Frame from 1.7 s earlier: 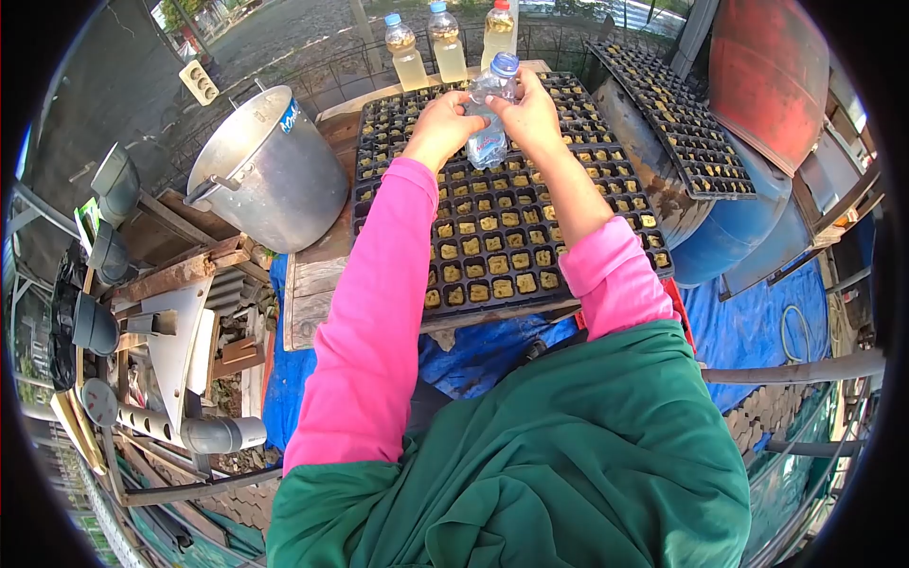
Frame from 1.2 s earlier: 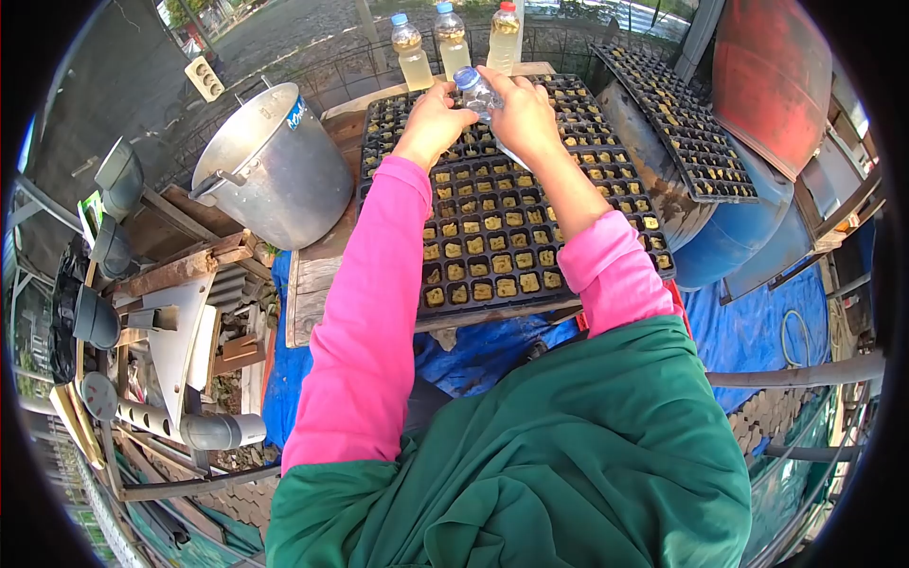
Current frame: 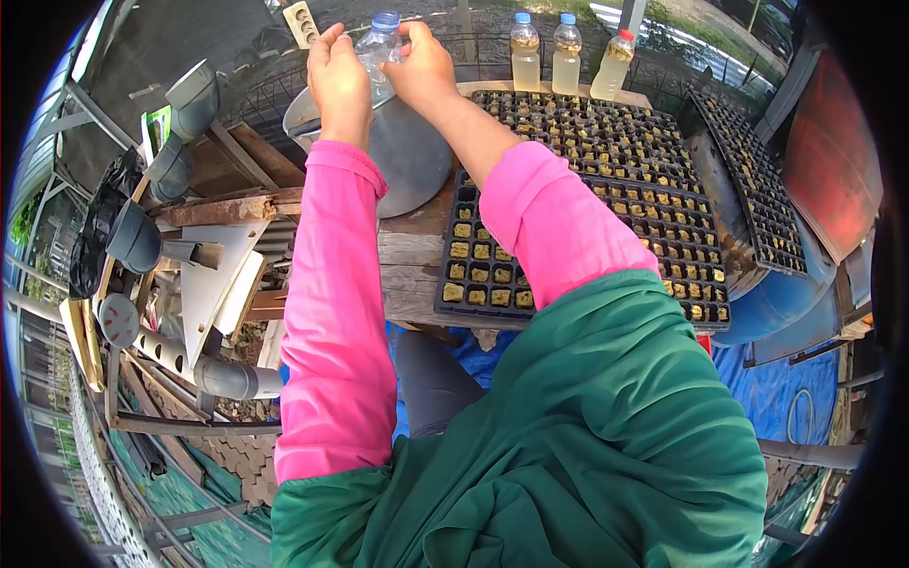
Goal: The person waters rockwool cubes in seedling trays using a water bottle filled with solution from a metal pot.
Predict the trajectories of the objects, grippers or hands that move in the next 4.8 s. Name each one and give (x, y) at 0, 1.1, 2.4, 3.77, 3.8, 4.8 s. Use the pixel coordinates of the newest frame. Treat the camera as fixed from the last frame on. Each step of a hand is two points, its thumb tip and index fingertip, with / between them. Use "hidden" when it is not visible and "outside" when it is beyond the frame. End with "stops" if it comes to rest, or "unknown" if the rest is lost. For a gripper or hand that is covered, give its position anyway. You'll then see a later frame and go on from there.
left hand: (341, 39)/(334, 29) (465, 57)/(456, 39) (465, 37)/(461, 38) (476, 58)/(474, 48) (477, 58)/(475, 47) (435, 28)/(427, 28)
right hand: (380, 67)/(402, 31) (472, 104)/(477, 110) (501, 151)/(501, 145) (472, 164)/(481, 158) (473, 159)/(482, 154) (485, 257)/(486, 254)

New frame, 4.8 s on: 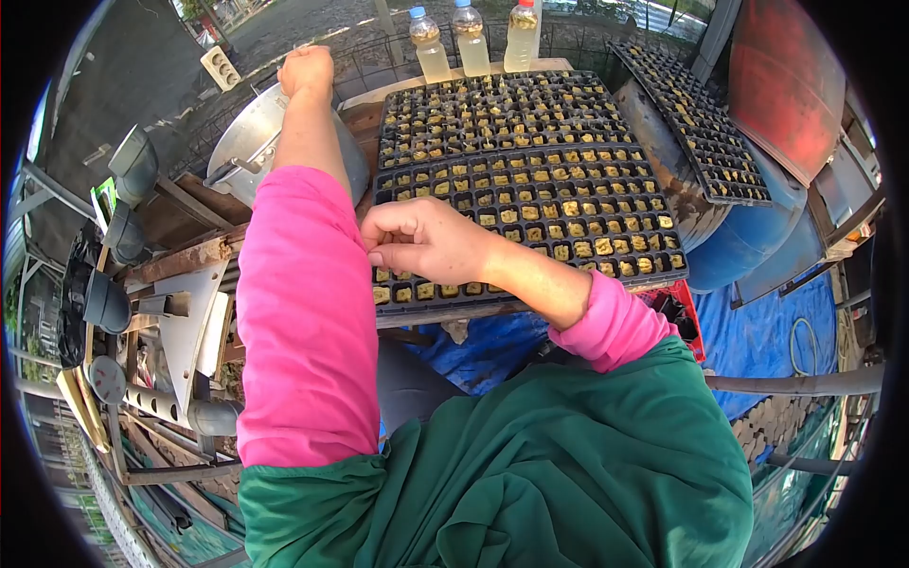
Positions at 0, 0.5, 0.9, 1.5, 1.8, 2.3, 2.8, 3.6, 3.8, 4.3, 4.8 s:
crumpled clear plastic bottle with blue cap: hidden hidden hidden (258, 184) (258, 184) (270, 209) (273, 211) (276, 206) (267, 205) (240, 153) (237, 111)
large aluminium pot: (263, 153) (263, 153) (278, 164) (253, 170) (244, 178) (240, 179) (247, 173) (249, 171) (250, 170) (261, 172) (280, 167)
left hand: (321, 48)/(316, 50) (269, 69)/(262, 74) (225, 151)/(200, 147) (233, 208)/(208, 190) (240, 236)/(206, 210) (253, 247)/(206, 219) (263, 243)/(208, 214) unknown
right hand: (369, 258)/(370, 255) (307, 85)/(311, 92) (265, 128)/(265, 130) (278, 158)/(281, 158) (275, 174)/(274, 159) (307, 196)/(279, 187) (308, 193)/(282, 190) (311, 194)/(288, 188) (298, 200)/(274, 183) (250, 144)/(267, 115) (252, 68)/(275, 52)

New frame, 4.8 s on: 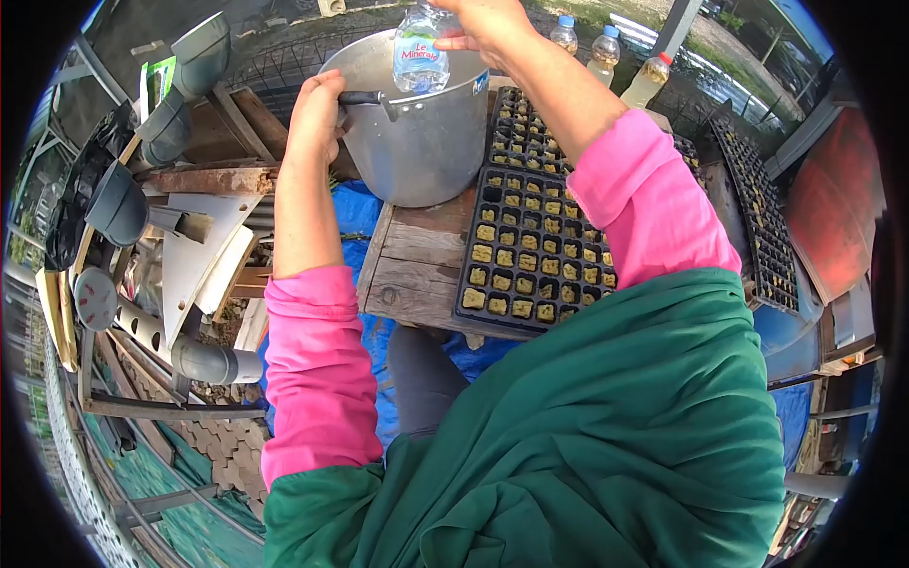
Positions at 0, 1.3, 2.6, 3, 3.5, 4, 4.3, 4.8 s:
crumpled clear plastic bottle with blue cap: (423, 34) (455, 30) (558, 59) (650, 189) (619, 256) (583, 264) (572, 260) (565, 260)
large aluminium pot: (409, 119) (419, 118) (423, 122) (429, 129) (424, 145) stops
left hand: (341, 77)/(341, 67) (388, 69)/(361, 96) (387, 66)/(367, 64) (406, 70)/(374, 46) (490, 161)/(478, 126) (473, 241)/(470, 221) stops
right hand: outside (432, 27)/(463, 19) outside (622, 145)/(623, 104) (584, 224)/(583, 173) (572, 246)/(553, 202) (567, 248)/(547, 208) (560, 252)/(543, 213)

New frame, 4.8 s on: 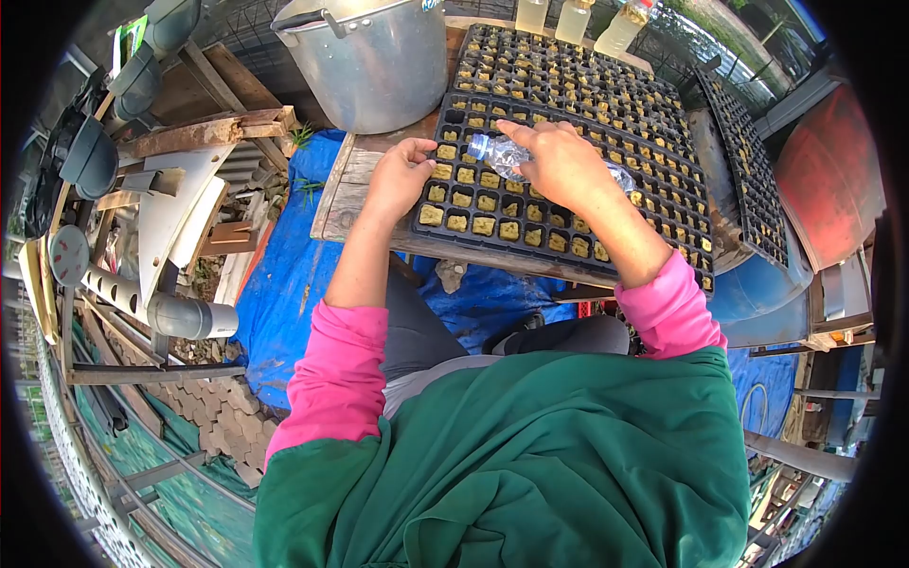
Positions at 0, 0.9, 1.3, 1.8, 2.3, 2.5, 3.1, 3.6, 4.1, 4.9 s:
crumpled clear plastic bottle with blue cap: (521, 160) (517, 160) (515, 160) (534, 164) (544, 169) (544, 168) (560, 176) (575, 183) (589, 189) (612, 198)
left hand: (431, 163)/(430, 148) (434, 164)/(441, 158) (435, 163)/(442, 158) (436, 163)/(442, 157) (432, 163)/(440, 156) (433, 163)/(440, 156) (440, 160)/(444, 148) (495, 169)/(496, 162) (515, 171)/(517, 164) (540, 178)/(542, 170)

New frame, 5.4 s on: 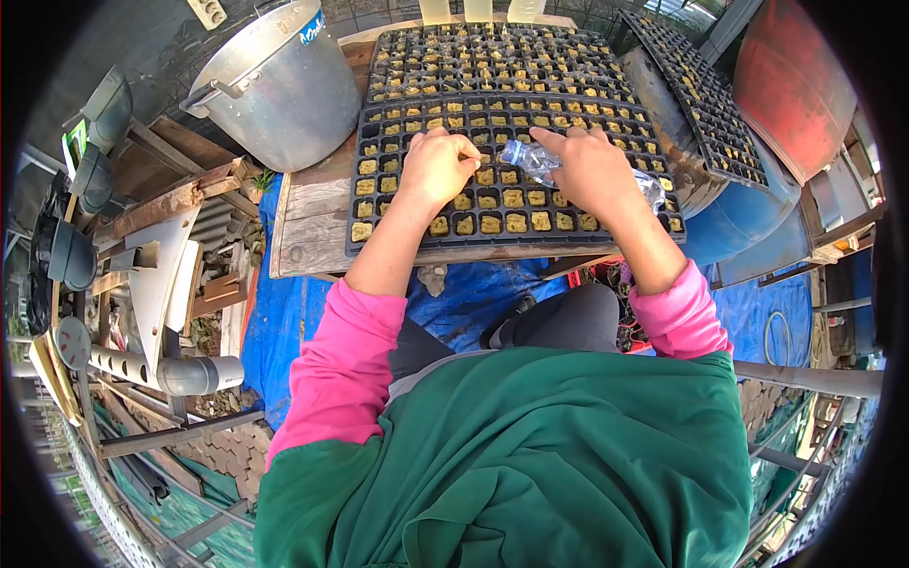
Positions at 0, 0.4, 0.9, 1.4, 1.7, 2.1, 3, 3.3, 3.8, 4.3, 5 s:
crumpled clear plastic bottle with blue cap: (551, 166) (565, 172) (573, 173) (580, 175) (585, 174) (597, 170) (623, 149) (636, 163) (638, 181) (634, 191) (613, 199)
left hand: (472, 165)/(473, 157) (477, 165)/(480, 157) (488, 166)/(490, 158) stops

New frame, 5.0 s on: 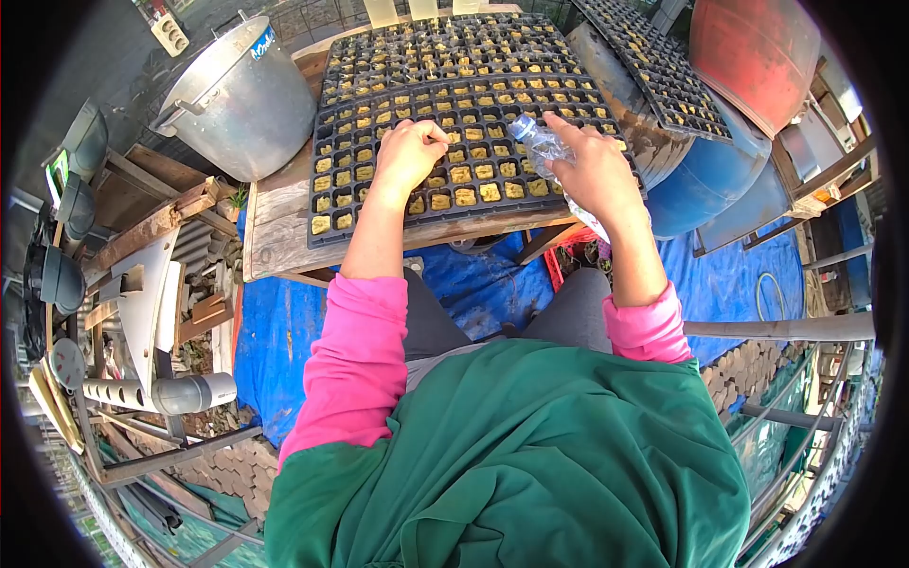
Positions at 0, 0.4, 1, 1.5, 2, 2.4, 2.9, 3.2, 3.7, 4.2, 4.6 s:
crumpled clear plastic bottle with blue cap: (557, 159) (550, 146) (540, 139) (543, 142) (545, 143) (548, 142) (563, 147) (564, 147) (566, 147) (580, 150) (583, 151)
left hand: (442, 149)/(438, 142) (453, 144)/(457, 137) (483, 132)/(483, 126) (488, 134)/(485, 129) (476, 137)/(482, 136) (475, 141)/(483, 136) (491, 142)/(501, 138) (494, 143)/(505, 136) (498, 145)/(508, 138) (513, 144)/(523, 136) (517, 144)/(527, 136)
right hand: (556, 163)/(551, 113) (554, 149)/(541, 105) (543, 139)/(525, 101) (546, 144)/(531, 107) (549, 149)/(532, 107) (550, 144)/(535, 107) (568, 152)/(555, 114) (569, 154)/(557, 116) (570, 153)/(558, 114) (584, 153)/(573, 117) (588, 155)/(576, 118)

